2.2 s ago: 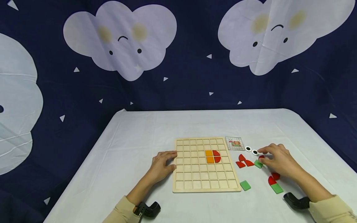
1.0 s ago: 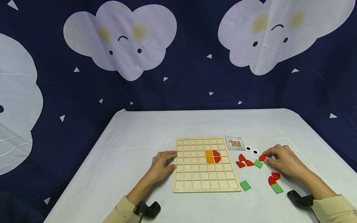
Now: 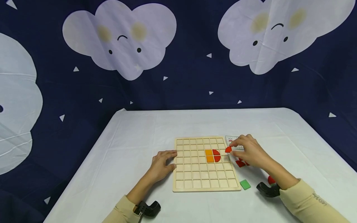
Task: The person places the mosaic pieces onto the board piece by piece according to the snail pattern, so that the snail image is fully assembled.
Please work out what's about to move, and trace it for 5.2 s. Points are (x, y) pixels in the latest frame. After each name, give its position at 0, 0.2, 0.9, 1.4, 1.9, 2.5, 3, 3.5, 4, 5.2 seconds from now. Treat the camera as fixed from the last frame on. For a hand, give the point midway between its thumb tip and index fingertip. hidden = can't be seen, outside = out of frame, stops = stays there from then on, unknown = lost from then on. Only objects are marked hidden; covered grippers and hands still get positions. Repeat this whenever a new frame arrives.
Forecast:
red quarter-circle tile: (228, 150) (219, 150) (201, 150) stops
right hand: (232, 150) (222, 150) (203, 151) (203, 154) (203, 154) (226, 149) (243, 156) (249, 162) (251, 161) (253, 159)

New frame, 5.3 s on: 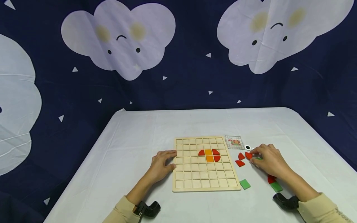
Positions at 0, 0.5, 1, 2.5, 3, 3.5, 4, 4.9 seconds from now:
red quarter-circle tile: (248, 155) (221, 152) (204, 156) stops
green square tile: (259, 159) (259, 159) (259, 159) hidden hidden (259, 161) (259, 161) (238, 157)
right hand: (252, 157) (225, 153) (206, 159) (227, 152) (249, 157) (257, 162) (258, 163) (238, 158)

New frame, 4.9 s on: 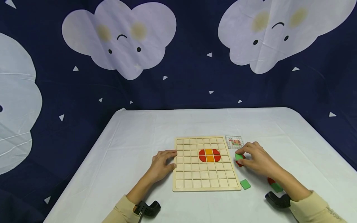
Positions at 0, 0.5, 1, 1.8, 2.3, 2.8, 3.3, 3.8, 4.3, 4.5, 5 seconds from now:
green square tile: (239, 157) (218, 161) (213, 165) stops
red quarter-circle tile: (240, 164) (240, 164) (240, 164) (240, 164) (240, 164) (240, 164) (240, 164) (239, 161) (232, 160) (225, 161) (218, 164)
right hand: (238, 158) (218, 163) (210, 167) (210, 167) (223, 162) (246, 163) (243, 165) (239, 163) (231, 161) (225, 162) (218, 165)

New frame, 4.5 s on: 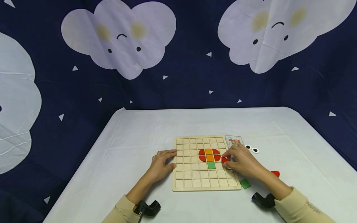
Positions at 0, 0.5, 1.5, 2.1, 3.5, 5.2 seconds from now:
red quarter-circle tile: (225, 160) (218, 163) stops
green square tile: (245, 183) (245, 183) (245, 183) (245, 183) (245, 180) (203, 164)
right hand: (225, 162) (218, 165) (220, 166) (239, 173) (244, 181) (204, 166)

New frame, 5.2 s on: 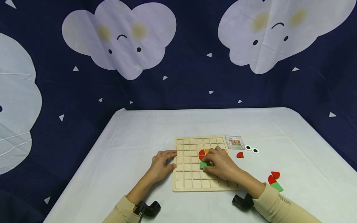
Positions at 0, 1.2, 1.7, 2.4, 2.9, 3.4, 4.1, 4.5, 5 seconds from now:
red quarter-circle tile: (240, 155) (240, 155) (240, 156) (238, 156) (235, 156) (232, 153) (201, 160) (196, 166) (195, 166)
right hand: (204, 167) (215, 164) (238, 158) (240, 158) (238, 157) (235, 155) (204, 163) (198, 168) (197, 168)

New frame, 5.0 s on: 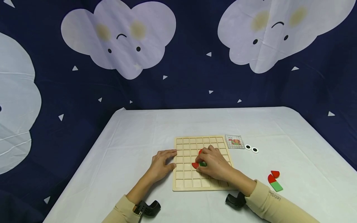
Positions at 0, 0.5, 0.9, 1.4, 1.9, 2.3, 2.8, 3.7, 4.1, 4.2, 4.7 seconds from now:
green square tile: (277, 186) (277, 186) (277, 186) (277, 186) (276, 186) (275, 187) (272, 184) (210, 158) (196, 158) stops
right hand: (197, 167) (205, 164) (229, 163) (261, 177) (278, 187) (273, 188) (270, 186) (209, 159) (195, 158) stops

